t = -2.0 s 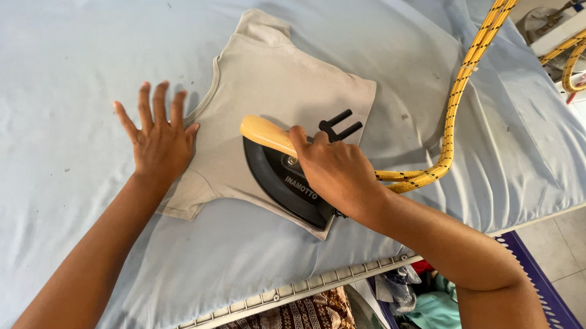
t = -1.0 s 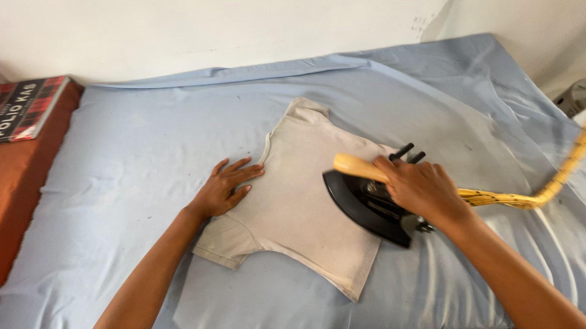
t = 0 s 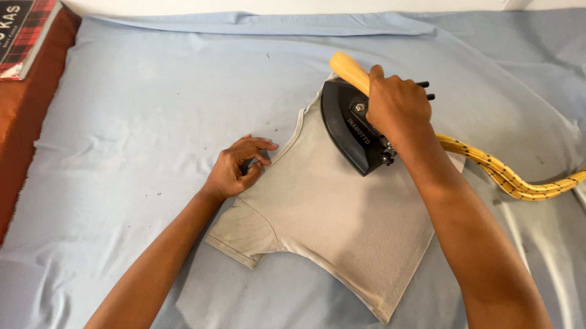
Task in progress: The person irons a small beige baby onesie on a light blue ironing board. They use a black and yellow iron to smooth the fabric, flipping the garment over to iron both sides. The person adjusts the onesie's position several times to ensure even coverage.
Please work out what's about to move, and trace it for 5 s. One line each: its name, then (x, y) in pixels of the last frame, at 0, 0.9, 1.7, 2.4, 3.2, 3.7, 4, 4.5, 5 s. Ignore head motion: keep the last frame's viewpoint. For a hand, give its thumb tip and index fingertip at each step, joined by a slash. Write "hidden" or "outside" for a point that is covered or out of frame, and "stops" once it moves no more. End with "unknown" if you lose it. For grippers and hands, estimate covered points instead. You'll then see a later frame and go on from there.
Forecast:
black steam iron with yellow handle: (362, 119) (347, 136) (340, 194) (346, 168) (317, 233) (379, 260) (436, 211) (458, 200) (470, 198)
left hand: (253, 168)/(265, 168) (258, 164)/(256, 165) (255, 146)/(245, 160) (255, 154)/(238, 168) (261, 154)/(255, 148) (286, 170)/(286, 150) (289, 167)/(280, 145) (294, 168)/(287, 150) (290, 170)/(291, 151)
right hand: (382, 102)/(382, 89) (364, 114)/(364, 102) (365, 172)/(361, 163) (369, 150)/(368, 134) (339, 209)/(325, 196) (411, 246)/(410, 230) (472, 195)/(477, 182) (488, 191)/(496, 173) (508, 190)/(515, 178)

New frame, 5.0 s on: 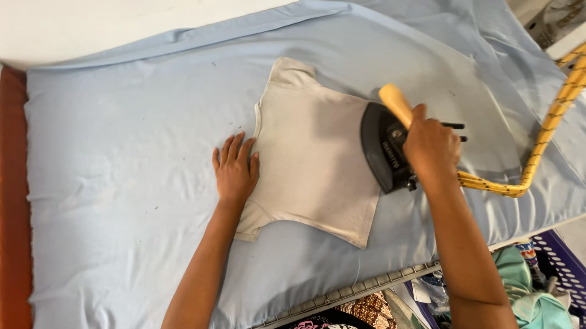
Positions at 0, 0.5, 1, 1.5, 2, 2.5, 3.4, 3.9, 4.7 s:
black steam iron with yellow handle: (396, 143) (361, 170) (323, 124) (301, 117) (307, 161) (294, 178) (323, 182) (314, 121) (366, 194)
left hand: (255, 155)/(252, 139) (236, 173)/(238, 153) (232, 165)/(227, 167) (234, 168)/(221, 175) (230, 168)/(221, 175) (222, 164)/(220, 171) (242, 183)/(235, 159) (243, 182)/(242, 171) (264, 167)/(258, 147)
right hand: (419, 130)/(422, 120) (357, 160)/(366, 142) (309, 112)/(329, 97) (287, 91)/(305, 88) (291, 159)/(311, 135) (279, 170)/(301, 156) (325, 169)/(332, 158) (325, 108)/(321, 94) (382, 179)/(381, 168)

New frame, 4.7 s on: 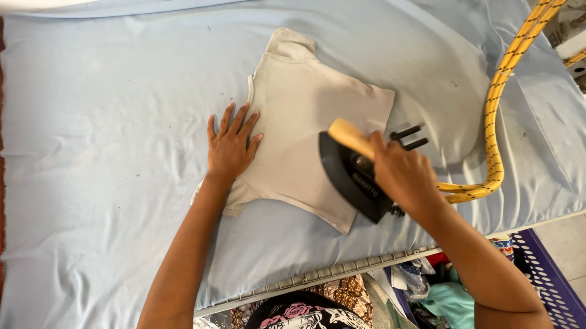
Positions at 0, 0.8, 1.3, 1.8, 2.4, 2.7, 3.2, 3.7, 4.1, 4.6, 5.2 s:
black steam iron with yellow handle: (363, 171) (442, 104) stops
beige printed baby shirt: (298, 133) (310, 133) (296, 123) outside (291, 124) (294, 130) (290, 128) (294, 128) (291, 135) (295, 133) (293, 125)
left hand: (261, 136)/(256, 114) (295, 51)/(273, 37) (202, 50)/(206, 57) outside (206, 199)/(215, 197) (222, 204)/(229, 199) (303, 200)/(305, 193) (258, 58)/(267, 41) (255, 33)/(241, 28) (251, 31)/(233, 17) (344, 109)/(338, 79)
right hand: (382, 156)/(381, 145) (374, 94)/(382, 65) (375, 61)/(380, 54) outside (361, 188)/(358, 182) (361, 187)/(363, 184) (352, 187)/(359, 168) (322, 102)/(321, 84) (345, 50)/(354, 54) (344, 57)/(353, 50) (352, 163)/(362, 162)

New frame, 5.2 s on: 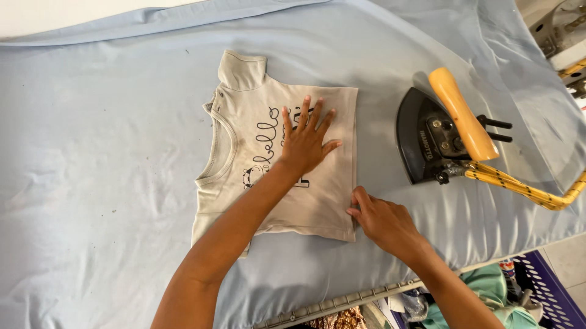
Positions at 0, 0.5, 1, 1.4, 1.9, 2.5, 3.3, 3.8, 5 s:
black steam iron with yellow handle: (438, 133) (438, 133) (438, 133) (443, 139) (349, 176) (344, 139) (303, 138) (280, 128) (251, 89)
beige printed baby shirt: (284, 155) (281, 156) (284, 151) (272, 160) stops
left hand: (339, 142)/(332, 110) (302, 243)/(293, 196) (243, 259)/(237, 238) (340, 180)/(332, 146) (271, 147)/(265, 119) (230, 155)/(226, 126) (215, 144)/(215, 125) (192, 99)/(175, 77) (211, 84)/(204, 83)
right hand: (348, 207)/(358, 205) (340, 237)/(360, 227) (329, 247)/(328, 230) (438, 121)/(474, 103) (357, 163)/(361, 115) (345, 118)/(349, 78) (303, 120)/(291, 89) (274, 110)/(263, 78) (244, 61)/(227, 23)

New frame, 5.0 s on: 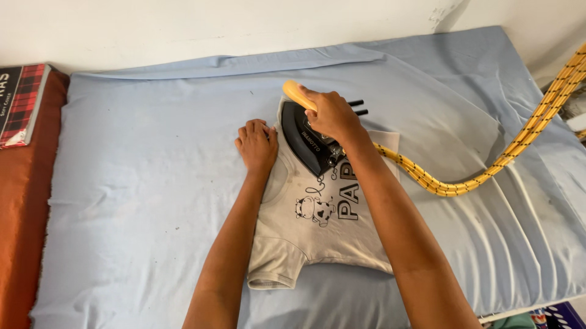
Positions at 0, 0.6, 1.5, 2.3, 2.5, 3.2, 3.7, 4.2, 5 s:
black steam iron with yellow handle: (313, 133) (325, 170) (364, 180) (329, 183) (329, 187) (323, 228) (311, 232) (306, 227) (290, 253)
left hand: (274, 130)/(267, 129) (270, 131)/(265, 136) (264, 131)/(248, 115) (259, 203)/(246, 202) (256, 200)/(246, 202) (258, 230)/(232, 215) (251, 278)/(226, 254) (249, 276)/(229, 270) (207, 256)/(169, 243)
right hand: (310, 112)/(299, 83) (316, 154)/(301, 126) (363, 163)/(363, 126) (325, 167)/(305, 139) (336, 174)/(321, 149) (331, 217)/(310, 197) (316, 218)/(290, 202) (305, 211)/(298, 188) (289, 235)/(280, 227)

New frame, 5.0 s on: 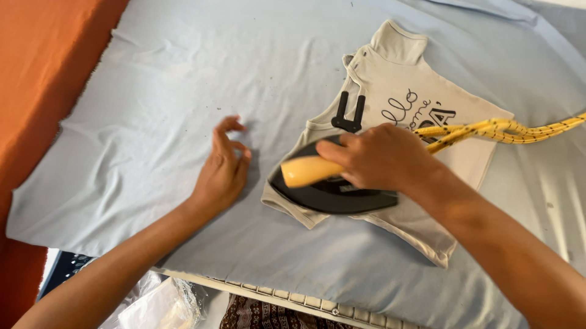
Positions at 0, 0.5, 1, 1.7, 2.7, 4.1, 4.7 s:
black steam iron with yellow handle: (335, 181) (354, 165) (424, 199) (488, 159) (452, 142) (423, 107) (408, 96)
left hand: (250, 150)/(223, 114) (299, 197)/(277, 141) (312, 176)/(321, 112) (366, 114)/(369, 86) (368, 116)/(371, 88) (366, 111)/(361, 81) (350, 96)/(345, 68)
right hand: (340, 164)/(336, 150) (364, 148)/(361, 125) (445, 195)/(446, 168) (515, 138)/(536, 127) (480, 123)/(488, 109) (446, 79)/(450, 67) (434, 70)/(438, 58)

